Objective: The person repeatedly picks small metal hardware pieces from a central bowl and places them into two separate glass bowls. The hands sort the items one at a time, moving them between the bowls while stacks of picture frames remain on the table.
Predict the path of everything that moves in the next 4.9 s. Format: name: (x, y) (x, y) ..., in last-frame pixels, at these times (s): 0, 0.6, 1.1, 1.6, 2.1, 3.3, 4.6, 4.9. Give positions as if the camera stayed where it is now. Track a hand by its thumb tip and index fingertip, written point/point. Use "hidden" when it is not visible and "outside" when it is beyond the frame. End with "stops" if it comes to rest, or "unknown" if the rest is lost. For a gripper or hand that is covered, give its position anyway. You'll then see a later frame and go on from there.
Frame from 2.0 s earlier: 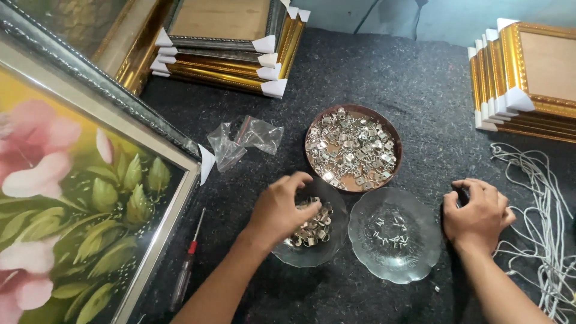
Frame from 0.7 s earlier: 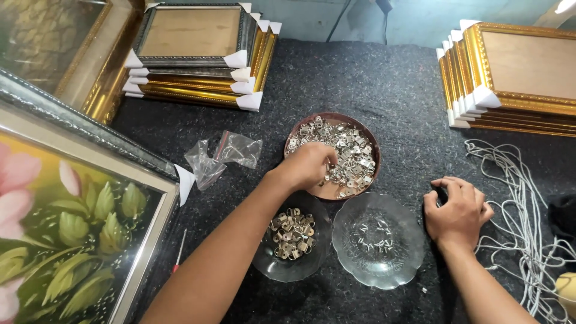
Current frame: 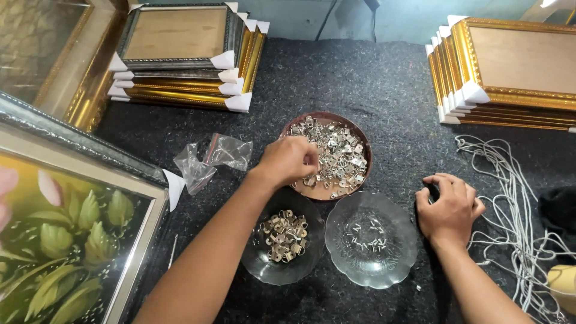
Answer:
small metal hanger clip: hidden (312, 166) (269, 203) hidden hidden hidden hidden hidden
left hand: (316, 173)/(314, 172) (311, 166)/(309, 165) (265, 207)/(273, 197) (265, 208)/(272, 191) (321, 179)/(323, 178) (303, 184)/(299, 179) (310, 184)/(305, 166) (309, 178)/(311, 176)

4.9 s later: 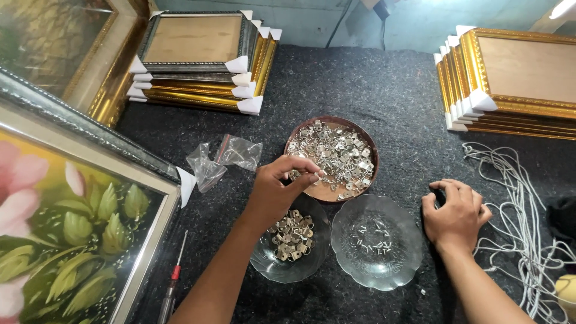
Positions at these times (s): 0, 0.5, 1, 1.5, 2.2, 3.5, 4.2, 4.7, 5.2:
small silver screw: (321, 174) (373, 222) hidden hidden hidden hidden hidden hidden hidden
small silver screw: hidden hidden hidden hidden hidden hidden hidden (299, 162) (258, 185)
left hand: (316, 176)/(318, 174) (370, 224)/(371, 220) (364, 217)/(369, 211) (299, 168)/(298, 166) (329, 182)/(330, 179) (338, 174)/(339, 180) (332, 177)/(329, 171) (291, 169)/(294, 164) (252, 187)/(259, 185)

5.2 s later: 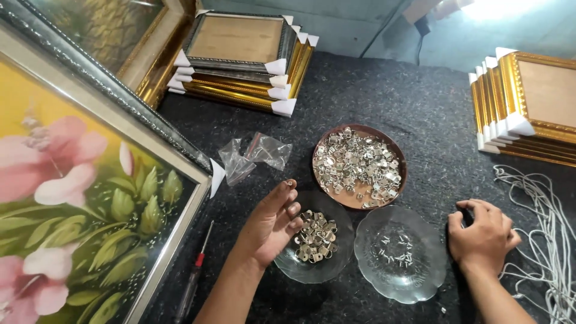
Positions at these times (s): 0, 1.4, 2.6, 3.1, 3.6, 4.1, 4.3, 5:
small silver screw: (291, 184) (394, 215) hidden hidden hidden hidden hidden hidden
small silver screw: hidden hidden hidden (370, 162) (341, 165) (369, 186) (389, 205) hidden
left hand: (286, 186)/(291, 184) (392, 219)/(397, 215) (362, 174)/(362, 177) (365, 158)/(365, 157) (337, 167)/(340, 172) (368, 186)/(368, 188) (388, 210)/(389, 206) (371, 192)/(372, 189)

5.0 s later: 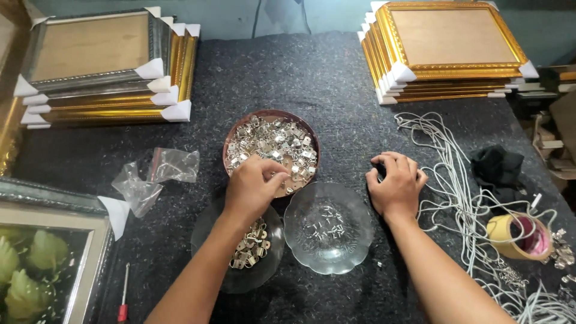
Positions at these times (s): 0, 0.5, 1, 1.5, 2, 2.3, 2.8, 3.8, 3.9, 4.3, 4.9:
small silver screw: hidden hidden (262, 141) (247, 147) (325, 205) hidden hidden hidden hidden hidden hidden
left hand: (286, 178)/(287, 173) (288, 162)/(288, 160) (255, 138)/(271, 150) (235, 146)/(248, 154) (327, 207)/(325, 200) (303, 188)/(304, 181) (280, 174)/(281, 170) (263, 163)/(258, 161) (263, 168)/(261, 163) (271, 165)/(273, 159) (283, 168)/(284, 169)

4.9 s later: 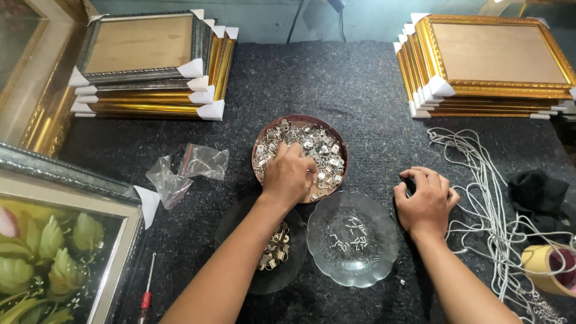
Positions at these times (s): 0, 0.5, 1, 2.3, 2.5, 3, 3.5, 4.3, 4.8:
small silver screw: hidden hidden hidden hidden hidden hidden hidden (313, 160) (291, 170)
left hand: (310, 174)/(311, 175) (313, 175)/(313, 175) (301, 158)/(299, 151) (321, 188)/(322, 185) (308, 180)/(310, 175) (302, 172)/(304, 169) (306, 173)/(303, 172) (312, 163)/(307, 162) (287, 175)/(299, 173)

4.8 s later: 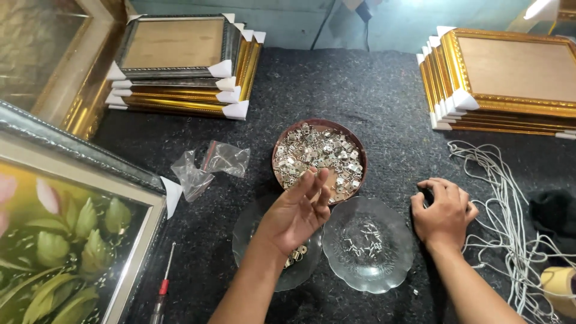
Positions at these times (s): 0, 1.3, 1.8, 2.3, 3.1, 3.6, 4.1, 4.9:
small silver hardware piece: hidden hidden hidden hidden (368, 147) (342, 179) (301, 199) hidden
left hand: (311, 175)/(321, 174) (254, 184)/(264, 165) (259, 194)/(271, 169) (257, 190)/(270, 166) (258, 188)/(266, 161) (258, 186)/(265, 161) (258, 188)/(266, 161) (262, 190)/(268, 163)
right hand: (421, 196)/(419, 188) (418, 196)/(421, 188) (418, 197)/(420, 188) (407, 182)/(408, 177) (375, 149)/(370, 147) (345, 180)/(338, 179) (306, 200)/(301, 193) (331, 167)/(335, 162)

